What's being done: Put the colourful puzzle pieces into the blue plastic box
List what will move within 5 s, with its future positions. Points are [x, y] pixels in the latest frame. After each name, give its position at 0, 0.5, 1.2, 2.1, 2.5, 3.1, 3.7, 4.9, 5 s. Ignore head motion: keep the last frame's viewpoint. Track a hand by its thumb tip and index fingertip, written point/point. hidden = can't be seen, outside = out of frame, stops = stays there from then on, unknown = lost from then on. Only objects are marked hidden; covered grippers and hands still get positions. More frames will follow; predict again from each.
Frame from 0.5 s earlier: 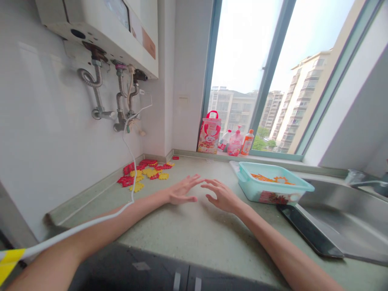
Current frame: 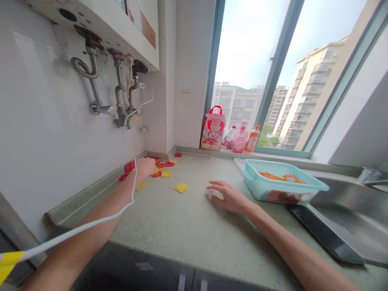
yellow puzzle piece: [181, 188] [181, 188] [181, 188] [181, 188] [181, 188] [181, 188] [181, 188] [204, 199] [205, 200]
yellow puzzle piece: [141, 186] [143, 187] [145, 187] [184, 202] stops
left hand: [162, 167]/[158, 167] [162, 179]/[159, 177] [147, 190]/[148, 183] [164, 165]/[159, 162] [166, 165]/[161, 160] [179, 171]/[182, 166] [185, 170]/[189, 165] [173, 180]/[171, 175] [170, 179]/[170, 171]
right hand: [214, 197]/[206, 190] [213, 197]/[206, 192] [213, 197]/[206, 192] [213, 198]/[206, 192] [213, 198]/[206, 192] [212, 197]/[206, 193] [211, 196]/[205, 191] [209, 202]/[204, 191] [208, 207]/[202, 194]

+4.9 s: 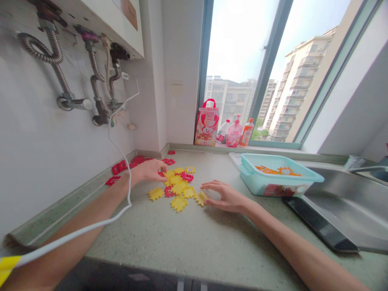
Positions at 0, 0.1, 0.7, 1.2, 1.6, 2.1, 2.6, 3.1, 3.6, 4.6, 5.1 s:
yellow puzzle piece: hidden hidden [162, 173] [163, 172] [162, 173] [164, 170] [175, 176] [175, 178] [170, 175] [173, 172] [174, 178]
left hand: [166, 181]/[164, 175] [163, 180]/[163, 170] [158, 176]/[165, 172] [163, 174]/[164, 169] [156, 177]/[167, 170] [163, 174]/[165, 167] [173, 182]/[174, 175] [172, 184]/[174, 176] [168, 182]/[171, 173] [174, 177]/[172, 169] [175, 184]/[175, 174]

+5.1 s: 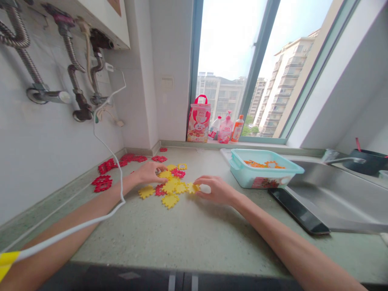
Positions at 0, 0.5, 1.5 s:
yellow puzzle piece: [193, 188] [251, 144] hidden
yellow puzzle piece: [165, 175] [164, 174] [174, 184]
left hand: [167, 180]/[167, 171] [166, 180]/[166, 173] [179, 195]/[185, 167]
right hand: [197, 192]/[193, 186] [250, 148]/[256, 144] [188, 193]/[180, 185]

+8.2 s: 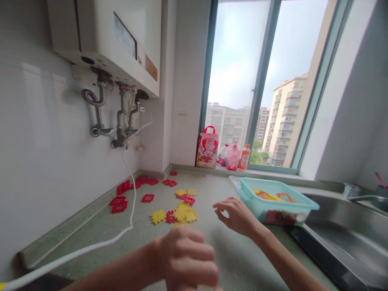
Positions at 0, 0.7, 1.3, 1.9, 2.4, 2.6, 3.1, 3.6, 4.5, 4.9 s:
yellow hollow puzzle piece: [192, 192] [192, 192] [207, 206] [210, 210] [209, 209] [209, 208] [209, 206] [202, 222] [202, 223] [227, 183]
yellow puzzle piece: [181, 192] [181, 191] [176, 193] [181, 210] [180, 212] [181, 210] [201, 225] [199, 227] [198, 226] [226, 184]
left hand: [215, 279]/[210, 259] [178, 196]/[182, 195] [174, 196]/[173, 190] [173, 213]/[183, 203] [175, 219]/[182, 208] [177, 217]/[185, 202] [200, 238]/[202, 209] [165, 189]/[160, 192] [169, 194]/[162, 198] [169, 195]/[162, 197]
right hand: [218, 210]/[212, 211] [198, 200]/[193, 192] [210, 210]/[210, 208] [212, 214]/[209, 209] [212, 213]/[209, 208] [211, 212]/[209, 207] [210, 212]/[209, 205] [204, 235]/[201, 225] [205, 233]/[201, 225] [230, 190]/[228, 184]

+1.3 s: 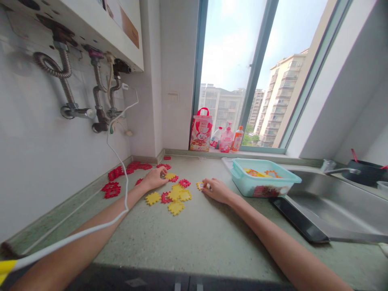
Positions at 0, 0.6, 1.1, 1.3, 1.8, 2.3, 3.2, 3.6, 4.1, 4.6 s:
yellow hollow puzzle piece: [200, 186] [204, 189] [203, 189] [203, 188] [202, 186] [196, 201] [195, 202] [220, 164] [256, 166] hidden
yellow puzzle piece: [170, 176] [176, 192] [174, 194] [176, 192] [195, 204] [193, 205] [192, 204] [219, 165] [256, 168] hidden
left hand: [168, 179]/[166, 174] [167, 195]/[177, 185] [170, 200]/[176, 190] [172, 198]/[179, 184] [194, 214]/[196, 190] [158, 173]/[153, 177] [163, 178]/[156, 182] [163, 179]/[156, 181] [163, 179]/[157, 183] [171, 181]/[174, 183]
right hand: [203, 190]/[204, 188] [205, 193]/[202, 189] [205, 192]/[202, 188] [204, 192]/[202, 187] [203, 191]/[202, 185] [197, 212]/[195, 203] [199, 210]/[195, 203] [223, 170]/[220, 165] [253, 164]/[260, 163] [198, 197]/[186, 193]

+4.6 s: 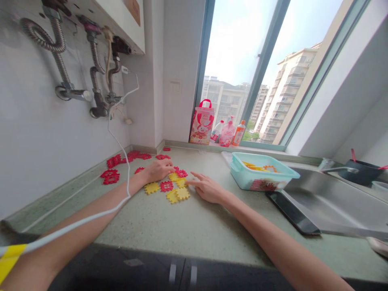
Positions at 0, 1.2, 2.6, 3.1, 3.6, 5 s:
yellow hollow puzzle piece: [182, 183] [206, 179] [214, 175] stops
yellow puzzle piece: [173, 176] [162, 173] hidden hidden [197, 185] [197, 185]
left hand: [169, 171]/[173, 173] [160, 177]/[163, 171] [198, 204]/[218, 186] [208, 234]/[216, 182] [202, 235]/[214, 198] [159, 163]/[152, 168]
right hand: [196, 187]/[184, 183] [204, 183]/[205, 175] [188, 221]/[178, 190] unknown

